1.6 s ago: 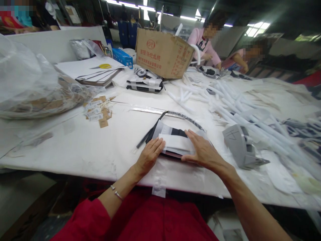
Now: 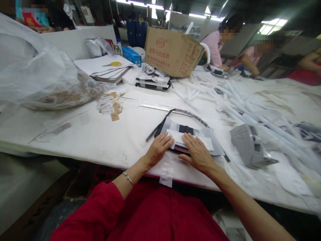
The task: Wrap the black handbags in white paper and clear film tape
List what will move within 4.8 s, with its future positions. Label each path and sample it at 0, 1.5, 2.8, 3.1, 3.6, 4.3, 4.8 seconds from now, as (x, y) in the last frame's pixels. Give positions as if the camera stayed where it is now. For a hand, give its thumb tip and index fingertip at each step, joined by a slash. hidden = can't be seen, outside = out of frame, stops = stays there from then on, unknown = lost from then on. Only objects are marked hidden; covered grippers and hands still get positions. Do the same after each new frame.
short white paper strip with tape: (166, 180) (166, 180) (165, 172) (172, 143) (171, 138) (173, 139) (174, 140)
left hand: (166, 146)/(174, 141) (167, 145)/(172, 139) (167, 147)/(173, 145) (167, 151)/(170, 144) (175, 147)/(171, 140) (169, 137)/(170, 141) (174, 141)/(176, 138)
right hand: (181, 153)/(182, 137) (173, 145)/(172, 148) (167, 169)/(161, 169) (171, 133)/(170, 136) (173, 134)/(173, 137) (173, 131)/(175, 134) (173, 132)/(175, 134)

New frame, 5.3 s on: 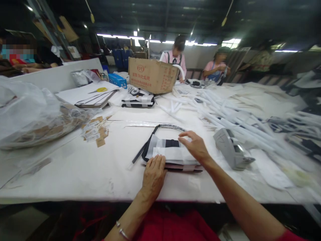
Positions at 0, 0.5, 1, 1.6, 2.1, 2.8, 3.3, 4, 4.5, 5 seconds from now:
black handbag wrapped in white paper: (172, 153) (197, 154) (197, 157) (166, 157) (160, 148) (151, 154) (152, 154) (164, 167) stops
piece of clear tape: hidden hidden hidden (166, 150) (157, 154) (157, 153) hidden hidden hidden hidden
brown hang tag with string: hidden hidden hidden hidden hidden hidden hidden (84, 148) (92, 176) (108, 180)
left hand: (163, 167)/(166, 158) (164, 167)/(167, 158) (163, 166)/(166, 157) (161, 167)/(165, 158) (162, 167)/(165, 158) (164, 169)/(165, 159) (98, 136)/(98, 137) (81, 137)/(82, 143) (96, 157)/(100, 156) (111, 151)/(112, 151)
right hand: (181, 139)/(181, 138) (245, 148)/(245, 154) unknown

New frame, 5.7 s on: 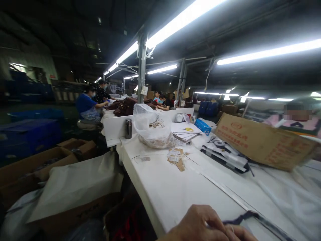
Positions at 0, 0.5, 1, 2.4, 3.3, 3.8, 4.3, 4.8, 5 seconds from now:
black handbag wrapped in white paper: outside outside outside outside outside (260, 221) (260, 221) outside outside
brown hang tag with string: hidden hidden outside outside (272, 227) (268, 226) (264, 226) outside (270, 240)

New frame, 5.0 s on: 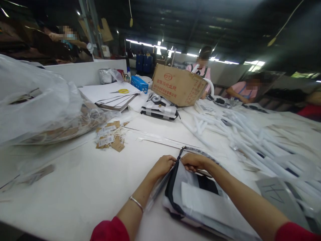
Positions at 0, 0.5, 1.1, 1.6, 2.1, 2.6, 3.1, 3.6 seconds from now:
brown hang tag with string: (193, 169) (196, 172) (188, 167) (176, 159) (171, 156) (172, 162) (161, 155) (169, 177)
left hand: (172, 163)/(178, 163) (174, 161)/(175, 162) (172, 157)/(172, 160) (172, 153)/(171, 156) (174, 159)/(175, 158) (171, 161)/(171, 157) (159, 156)/(156, 156) (170, 177)/(165, 175)
right hand: (182, 167)/(184, 168) (180, 163)/(179, 164) (186, 161)/(183, 161) (178, 158)/(179, 157) (171, 163)/(170, 157) (171, 158)/(174, 160) (171, 162)/(169, 157) (173, 154)/(172, 159)

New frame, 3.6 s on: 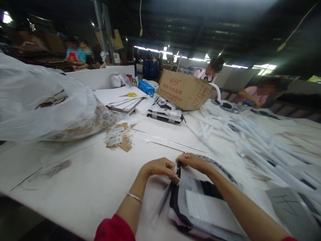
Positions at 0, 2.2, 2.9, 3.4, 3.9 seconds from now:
black handbag wrapped in white paper: (208, 206) (218, 208) (211, 220) (208, 216) (208, 215)
brown hang tag with string: (174, 178) hidden (166, 191) stops
left hand: (175, 178)/(170, 175) (187, 154)/(184, 151) (189, 158)/(185, 151) (188, 163)/(187, 155) (187, 162)/(188, 157)
right hand: (177, 156)/(176, 161) (230, 233)/(221, 226) (190, 159)/(189, 157) (190, 157)/(188, 161) (188, 158)/(188, 161)

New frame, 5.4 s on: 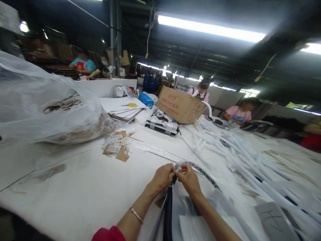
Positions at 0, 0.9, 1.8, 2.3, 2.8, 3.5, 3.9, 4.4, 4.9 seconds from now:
black handbag wrapped in white paper: (196, 220) (193, 213) (200, 232) (197, 212) (192, 219) (197, 220) (195, 221) (199, 222) (207, 226)
left hand: (172, 175)/(174, 175) (173, 180)/(172, 174) (175, 187)/(171, 185) unknown
right hand: (177, 172)/(180, 168) (180, 170)/(178, 171) (179, 160)/(180, 165) (179, 157)/(182, 165) (173, 185)/(176, 187) (176, 166)/(173, 167) (178, 166)/(174, 165) (199, 215)/(191, 189) outside/(202, 208)

